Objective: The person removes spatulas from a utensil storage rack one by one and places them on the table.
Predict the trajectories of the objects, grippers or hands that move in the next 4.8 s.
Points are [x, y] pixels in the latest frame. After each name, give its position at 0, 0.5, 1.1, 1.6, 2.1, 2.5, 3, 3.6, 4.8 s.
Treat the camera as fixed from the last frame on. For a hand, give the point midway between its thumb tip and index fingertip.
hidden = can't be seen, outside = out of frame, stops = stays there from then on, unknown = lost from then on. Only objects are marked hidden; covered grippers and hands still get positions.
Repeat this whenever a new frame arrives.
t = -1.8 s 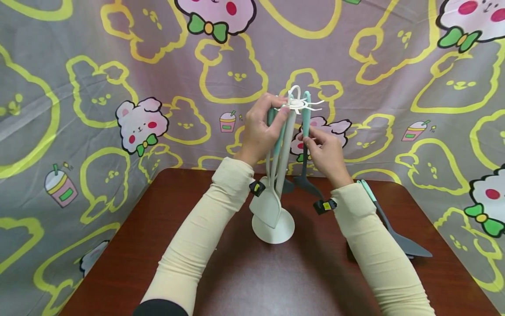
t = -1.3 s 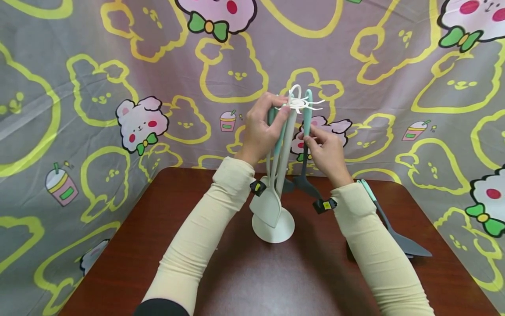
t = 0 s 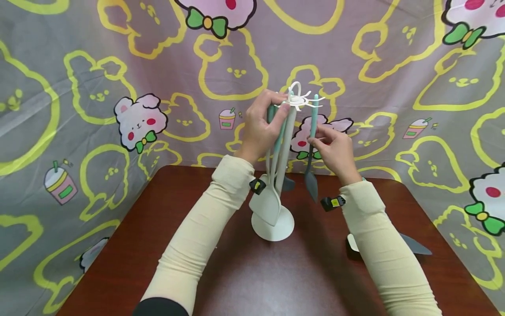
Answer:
dark gray spatula with mint handle: [311, 153] [318, 153] [326, 156] [330, 169] [330, 177] [331, 184] [334, 189] [333, 194] [330, 205]
right hand: [310, 133] [317, 136] [327, 139] [333, 152] [333, 159] [333, 166] [335, 169] [331, 173] [329, 183]

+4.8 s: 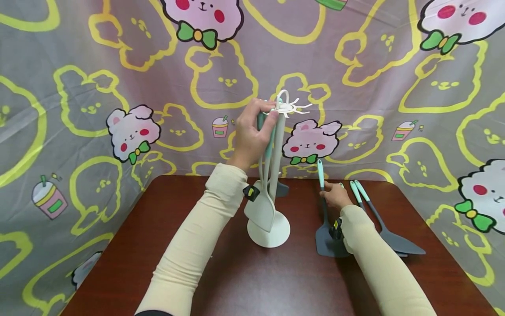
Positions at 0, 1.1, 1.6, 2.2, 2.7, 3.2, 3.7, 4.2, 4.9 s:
dark gray spatula with mint handle: [324, 209] [323, 217] [323, 217] [322, 217] [322, 219] [321, 220] [321, 219] [326, 227] [326, 227]
right hand: [323, 187] [323, 199] [324, 204] [325, 206] [324, 207] [324, 207] [324, 205] [325, 197] [322, 155]

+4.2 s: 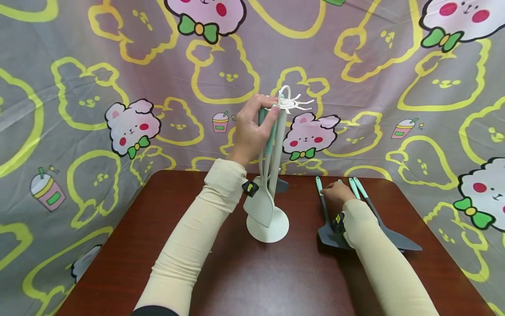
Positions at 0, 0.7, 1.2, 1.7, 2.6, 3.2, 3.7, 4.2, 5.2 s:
white spatula with mint handle: [266, 169] [266, 169] [266, 169] [266, 169] [266, 169] [266, 169] [266, 169] [266, 169] [278, 166]
left hand: [278, 107] [278, 106] [276, 106] [244, 111] [244, 143] [252, 153] [257, 154] [264, 160] [276, 158]
right hand: [324, 192] [321, 150] [320, 117] [299, 100] [289, 107] stops

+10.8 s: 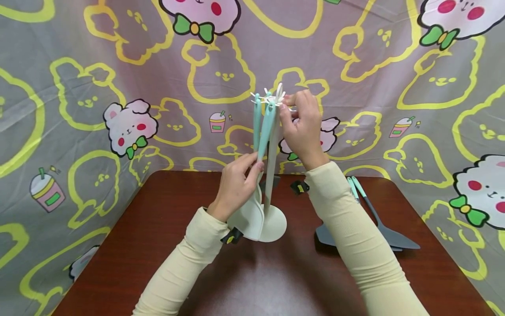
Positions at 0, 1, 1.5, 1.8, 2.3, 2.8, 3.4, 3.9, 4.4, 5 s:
white spatula with mint handle: [258, 169] [255, 169] [246, 168] [240, 169] [226, 171] [215, 173] [204, 178] [196, 182] [189, 186] [182, 188]
left hand: [262, 162] [260, 163] [250, 163] [243, 165] [229, 165] [218, 167] [207, 170] [199, 174] [192, 178] [184, 180]

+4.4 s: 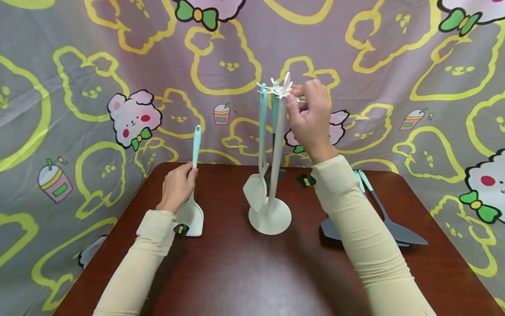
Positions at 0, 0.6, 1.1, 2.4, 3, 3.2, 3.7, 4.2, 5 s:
white spatula with mint handle: [193, 179] [186, 181] [181, 180] [174, 189] [173, 191] [175, 191] [173, 194] stops
left hand: [196, 171] [188, 173] [183, 172] [177, 176] [175, 181] [176, 181] [174, 186] [173, 189] [175, 191]

